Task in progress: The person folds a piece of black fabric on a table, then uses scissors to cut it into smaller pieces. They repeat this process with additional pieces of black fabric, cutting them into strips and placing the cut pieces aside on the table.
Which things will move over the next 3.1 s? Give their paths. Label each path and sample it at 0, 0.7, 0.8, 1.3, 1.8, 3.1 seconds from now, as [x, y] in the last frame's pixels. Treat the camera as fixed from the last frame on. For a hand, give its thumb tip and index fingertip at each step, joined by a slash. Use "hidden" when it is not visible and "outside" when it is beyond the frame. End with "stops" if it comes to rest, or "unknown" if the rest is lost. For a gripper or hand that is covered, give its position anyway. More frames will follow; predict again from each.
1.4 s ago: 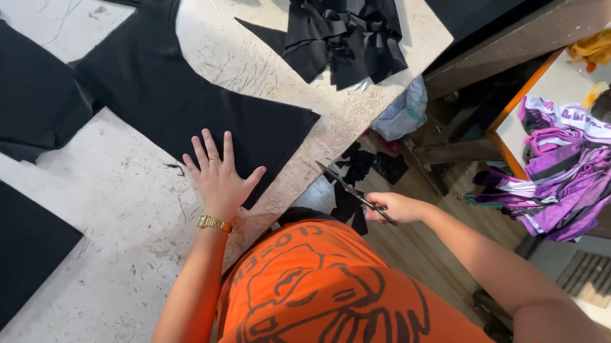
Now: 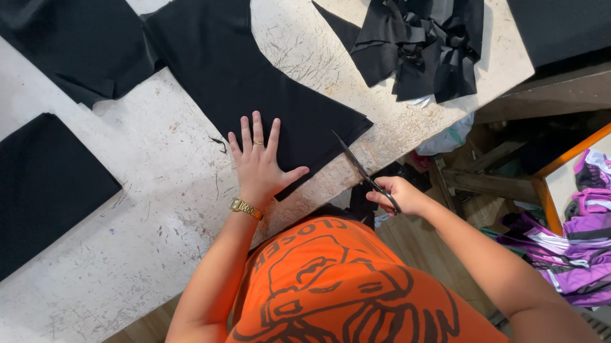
black-handled metal scissors: [367, 177] [348, 143] [342, 143] [333, 137] [285, 80] [274, 41]
left hand: [310, 169]/[276, 119] [308, 173]/[277, 120] [306, 175]/[275, 122] [306, 178]/[272, 127] [306, 187]/[275, 135] [298, 180]/[264, 132]
right hand: [368, 195]/[380, 201] [346, 165]/[360, 175] [340, 163]/[357, 174] [332, 154]/[348, 164] [284, 89]/[303, 108] [266, 68]/[307, 75]

